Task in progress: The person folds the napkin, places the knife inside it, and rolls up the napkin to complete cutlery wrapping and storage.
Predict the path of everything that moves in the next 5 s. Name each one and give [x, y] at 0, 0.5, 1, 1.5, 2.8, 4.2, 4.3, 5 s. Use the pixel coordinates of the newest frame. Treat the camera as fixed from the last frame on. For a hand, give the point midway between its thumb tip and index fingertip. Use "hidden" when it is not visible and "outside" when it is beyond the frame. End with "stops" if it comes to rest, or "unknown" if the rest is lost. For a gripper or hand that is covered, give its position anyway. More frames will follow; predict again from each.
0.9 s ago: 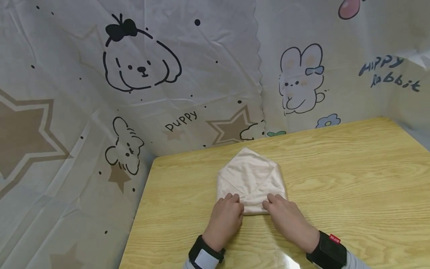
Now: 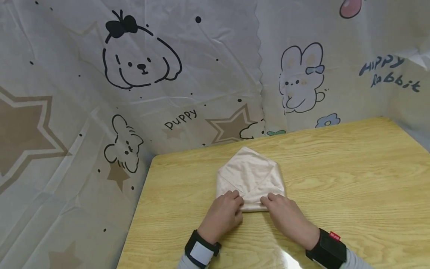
left hand: [233, 206] [236, 202] [234, 197] [234, 197] [233, 199] [235, 195] [234, 193] [235, 188]
right hand: [262, 204] [262, 199] [260, 196] [261, 197] [262, 197] [261, 192] [262, 191] [260, 187]

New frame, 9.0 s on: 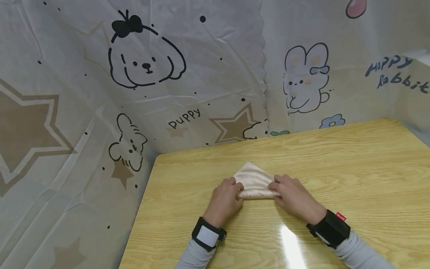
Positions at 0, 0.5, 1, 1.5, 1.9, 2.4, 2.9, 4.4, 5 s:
cream satin napkin: [255, 184] [254, 184] [255, 187] [255, 188] [254, 188] [255, 188] [256, 189] [257, 191] [258, 192]

